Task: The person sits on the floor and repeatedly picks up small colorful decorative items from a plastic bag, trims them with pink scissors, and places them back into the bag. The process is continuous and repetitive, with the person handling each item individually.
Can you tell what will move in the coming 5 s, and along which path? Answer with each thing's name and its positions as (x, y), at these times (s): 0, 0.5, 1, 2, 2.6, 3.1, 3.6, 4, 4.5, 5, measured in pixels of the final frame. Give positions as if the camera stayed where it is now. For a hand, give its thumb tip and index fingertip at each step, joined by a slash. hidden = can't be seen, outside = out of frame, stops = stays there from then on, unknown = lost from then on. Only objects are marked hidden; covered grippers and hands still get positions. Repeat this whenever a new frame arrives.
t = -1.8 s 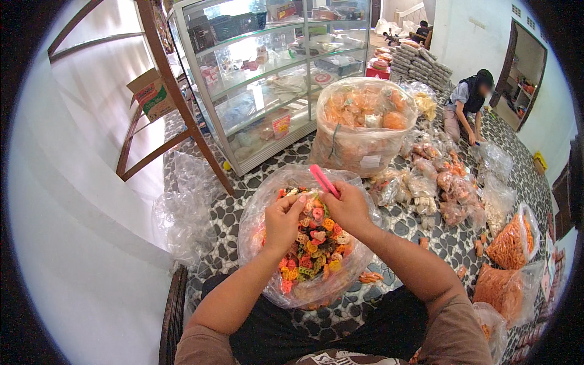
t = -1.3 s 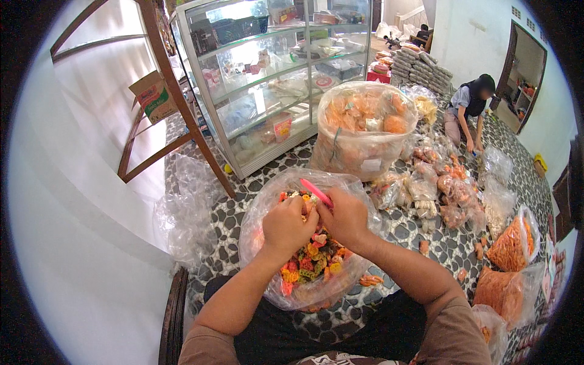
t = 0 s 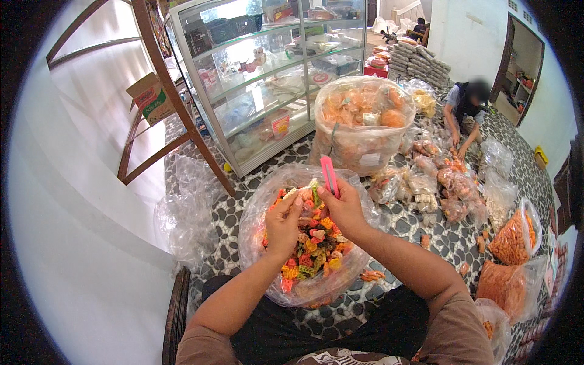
pink cutter: (330, 177) (326, 180) (335, 178) (328, 185) (323, 186) (323, 187) (341, 180) (332, 193) (328, 196) (328, 195)
small clear packet of colorful crackers: (307, 195) (310, 202) (307, 198) (308, 208) (305, 204) (308, 206) (312, 201) (307, 200) (307, 208) (303, 206)
left hand: (300, 199)/(303, 192) (301, 201)/(303, 198) (285, 191)/(292, 197) (295, 207)/(292, 205) (293, 203)/(294, 193) (308, 206)/(301, 200) (305, 201)/(310, 205) (300, 199)/(302, 209) (299, 200)/(302, 212) (302, 204)/(301, 208)
right hand: (319, 190)/(321, 193) (317, 193)/(321, 195) (321, 193)/(325, 191) (319, 202)/(321, 195) (320, 204)/(319, 192) (315, 209)/(312, 197) (325, 188)/(325, 180) (316, 202)/(322, 205) (311, 206)/(317, 208) (315, 214)/(317, 209)

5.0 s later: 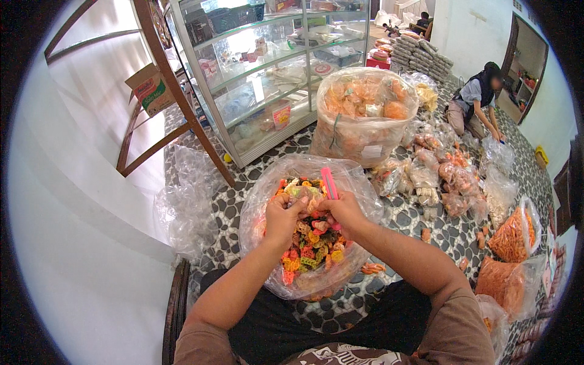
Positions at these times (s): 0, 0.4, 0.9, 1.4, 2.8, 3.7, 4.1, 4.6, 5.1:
pink cutter: (330, 186) (323, 193) (324, 186) (318, 199) (331, 179) (326, 183) (320, 190) (334, 175) (322, 185)
small clear packet of colorful crackers: (306, 197) (309, 203) (309, 199) (308, 204) stops
right hand: (317, 205)/(320, 200) (312, 205)/(316, 195) (318, 196)/(325, 197) (317, 216)/(319, 208) (321, 196)/(324, 189) (318, 203)/(323, 200) (319, 209)/(323, 201) (316, 197)/(320, 194) (320, 202)/(323, 195)

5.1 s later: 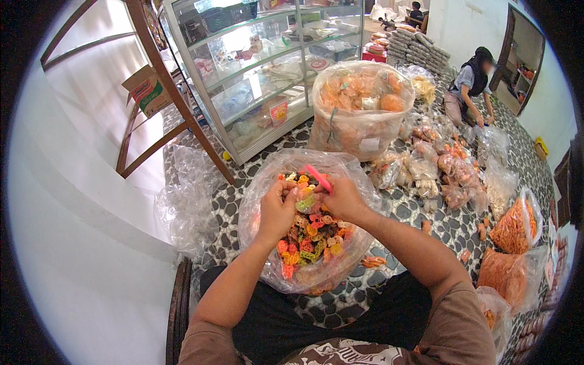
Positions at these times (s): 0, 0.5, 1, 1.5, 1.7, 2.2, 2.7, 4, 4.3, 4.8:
pink cutter: (319, 179) (321, 180) (335, 180) (321, 179) (323, 178) (345, 160) (378, 160) (400, 239) (395, 236) (395, 249)
small clear packet of colorful crackers: (307, 200) (306, 193) (308, 191) (303, 193) (306, 190) (322, 176) (358, 158) hidden hidden hidden
left hand: (297, 190)/(294, 188) (296, 191)/(296, 191) (295, 189)/(297, 188) (293, 190)/(289, 189) (298, 189)/(292, 186) (314, 205)/(306, 192) (326, 208)/(322, 198) (379, 244)/(370, 241) (383, 236)/(376, 233) (384, 201)/(375, 185)
right hand: (317, 196)/(321, 189) (316, 198)/(319, 191) (320, 186)/(324, 188) (314, 198)/(318, 191) (319, 189)/(323, 183) (331, 176)/(333, 170) (361, 165)/(363, 164) (395, 245)/(399, 246) (396, 240)/(402, 240) (445, 202)/(451, 191)

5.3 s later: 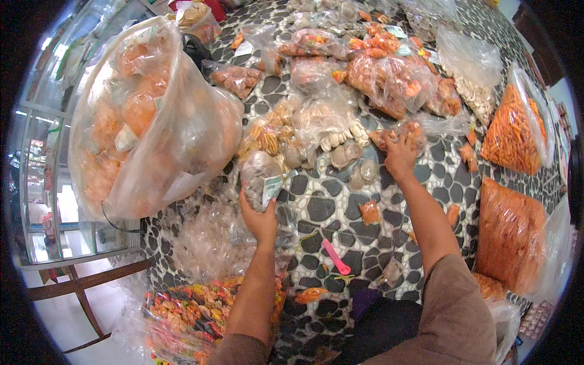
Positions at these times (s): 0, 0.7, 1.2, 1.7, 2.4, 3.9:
labeled bag of gray-brown snack packets: (261, 180) (305, 218) (326, 232) (319, 246) (319, 251) (304, 263)
clear bag of orange snack packets: (401, 139) (371, 179) stops
left hand: (272, 198)/(240, 185) (286, 232)/(297, 220) (306, 232)/(298, 213) (310, 231)/(301, 211) (312, 228)/(310, 219) (291, 237)/(290, 235)
right hand: (392, 148)/(388, 133) (332, 209)/(335, 197) (330, 233)/(325, 200) (320, 232)/(324, 220) (319, 237)/(323, 227) (309, 249)/(304, 236)

